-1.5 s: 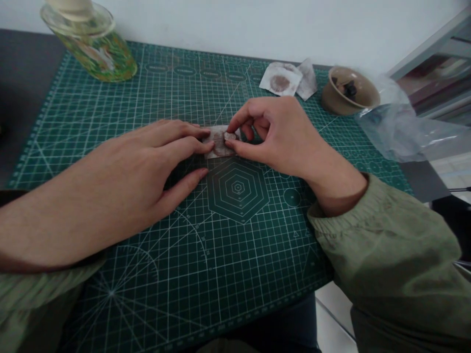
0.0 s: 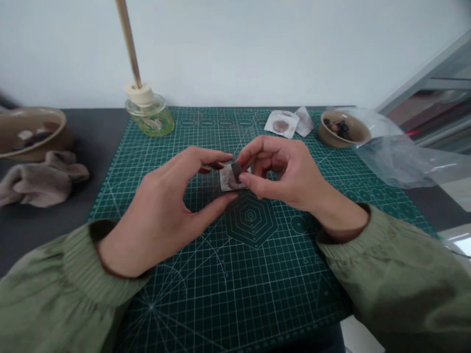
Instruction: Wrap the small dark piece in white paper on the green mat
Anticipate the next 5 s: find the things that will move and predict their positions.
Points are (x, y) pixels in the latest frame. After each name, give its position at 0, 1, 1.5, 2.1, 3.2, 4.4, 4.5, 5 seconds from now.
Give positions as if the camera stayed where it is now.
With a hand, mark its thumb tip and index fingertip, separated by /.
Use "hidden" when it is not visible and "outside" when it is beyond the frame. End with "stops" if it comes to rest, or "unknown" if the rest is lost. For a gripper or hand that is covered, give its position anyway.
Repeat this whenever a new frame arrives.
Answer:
small dark flat stone piece: (237, 171) (234, 186) (236, 190) (237, 192) (238, 195) stops
left hand: (227, 191)/(231, 165) (228, 192)/(235, 191) (229, 194)/(239, 185) (230, 198)/(243, 187) (232, 200)/(238, 189) (233, 201)/(233, 191) stops
right hand: (229, 190)/(235, 170) (230, 210)/(237, 178) (240, 187)/(237, 174) (233, 193)/(243, 195) (237, 217)/(244, 196) (237, 223)/(245, 201) stops

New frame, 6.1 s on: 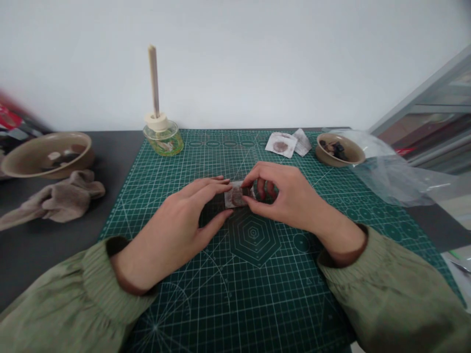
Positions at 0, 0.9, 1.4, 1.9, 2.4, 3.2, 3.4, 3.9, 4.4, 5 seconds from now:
small dark flat stone piece: (243, 190) (243, 195) (245, 193) (237, 197) (248, 192) (234, 193) (246, 190) (233, 194) (243, 190) (237, 203)
left hand: (230, 210)/(234, 190) (227, 214)/(233, 197) (226, 215)/(233, 198) (226, 215)/(232, 197) (226, 216)/(232, 198) (227, 216)/(234, 199) (227, 217)/(233, 199) (227, 217)/(235, 199) (231, 215)/(234, 195) (232, 209)/(233, 202)
right hand: (242, 198)/(243, 193) (243, 198)/(243, 193) (242, 198)/(242, 194) (239, 198)/(240, 195) (242, 196)/(243, 192) (239, 196)/(238, 193) (239, 195)/(239, 191) (239, 195)/(239, 193) (236, 201)/(237, 190) (240, 228)/(239, 194)

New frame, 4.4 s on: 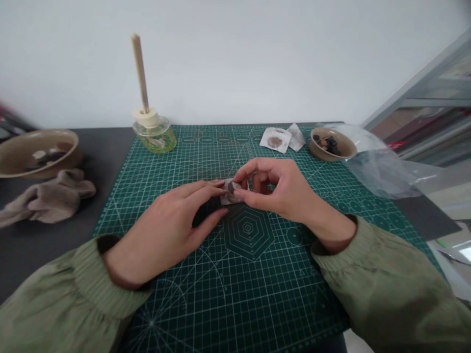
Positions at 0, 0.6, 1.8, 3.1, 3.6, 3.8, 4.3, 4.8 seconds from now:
small dark flat stone piece: (236, 186) (229, 199) (234, 208) (235, 214) stops
left hand: (225, 211)/(228, 192) (225, 206)/(225, 199) (224, 213)/(231, 205) (233, 219)/(232, 208) (232, 219)/(235, 207) (234, 217)/(234, 205) (229, 216)/(231, 208) (229, 220)/(238, 208)
right hand: (229, 198)/(231, 187) (232, 224)/(231, 191) (225, 208)/(238, 213) (227, 233)/(241, 223) (234, 213)/(239, 220) (231, 231)/(240, 222) (237, 223)/(239, 220) (239, 221)/(240, 217)

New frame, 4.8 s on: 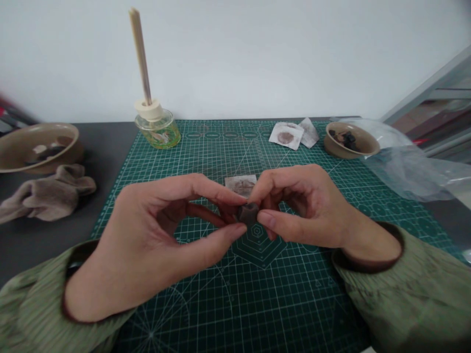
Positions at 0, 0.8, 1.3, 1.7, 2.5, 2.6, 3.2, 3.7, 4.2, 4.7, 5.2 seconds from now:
small dark flat stone piece: (248, 215) (248, 216) (248, 216) (248, 216) (248, 217) (248, 217) (244, 190) stops
left hand: (239, 224)/(253, 211) (243, 228)/(248, 210) (245, 227)/(248, 209) (245, 228)/(247, 211) (245, 228)/(246, 211) (245, 228)/(246, 212) (244, 208)/(241, 193) (230, 211)/(237, 192) stops
right hand: (251, 225)/(252, 221) (244, 237)/(255, 224) (244, 239)/(255, 225) (243, 240)/(256, 226) (245, 233)/(252, 224) (246, 233)/(253, 224) (241, 206)/(245, 189) (248, 192)/(243, 181) (247, 192)/(249, 185) (248, 191)/(246, 186) (243, 193)/(245, 189)

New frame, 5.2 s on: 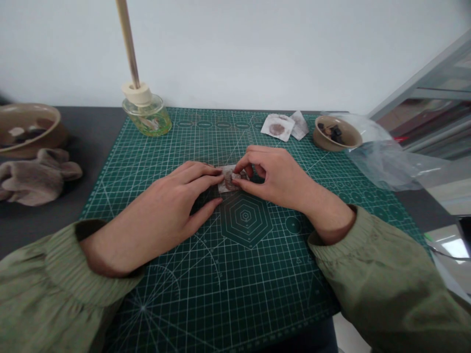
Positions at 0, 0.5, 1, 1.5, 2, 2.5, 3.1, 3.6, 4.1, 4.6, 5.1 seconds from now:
small dark flat stone piece: (235, 176) (231, 179) (237, 177) (227, 179) (236, 171) (230, 188) (234, 190) (236, 198) (238, 202) stops
left hand: (220, 199)/(227, 181) (222, 199)/(230, 179) (220, 200)/(228, 179) (220, 200)/(227, 179) (222, 198)/(228, 177) (224, 195)/(227, 184) (229, 192)/(230, 185) (234, 213)/(234, 193) (232, 217)/(234, 199) (231, 215)/(234, 201) (233, 210)/(234, 200)
right hand: (233, 181)/(235, 178) (230, 183)/(232, 178) (231, 181)/(233, 177) (230, 182)/(230, 178) (226, 188)/(229, 174) (237, 215)/(232, 179) (236, 218)/(235, 182) (242, 226)/(240, 185) (244, 230)/(241, 188) stops

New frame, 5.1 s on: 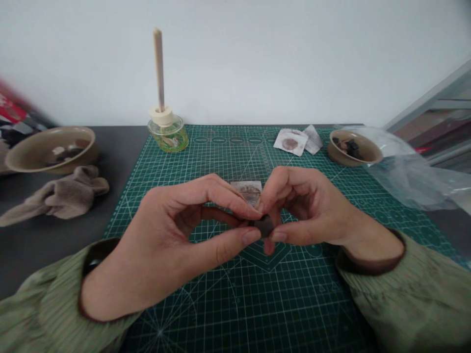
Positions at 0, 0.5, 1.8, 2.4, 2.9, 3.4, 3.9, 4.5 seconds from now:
small dark flat stone piece: (264, 227) (264, 228) (252, 208) (248, 201) (253, 191) (250, 192) (251, 193) (255, 193)
left hand: (258, 234)/(262, 226) (257, 242)/(263, 228) (248, 220)/(248, 208) (249, 213)/(246, 203) (235, 215)/(243, 192) (236, 215)/(243, 192) (236, 216)/(243, 191) (233, 217)/(242, 195)
right hand: (268, 258)/(266, 213) (271, 260)/(267, 214) (252, 223)/(247, 199) (246, 215)/(243, 196) (253, 196)/(248, 193) (250, 196)/(251, 191) stops

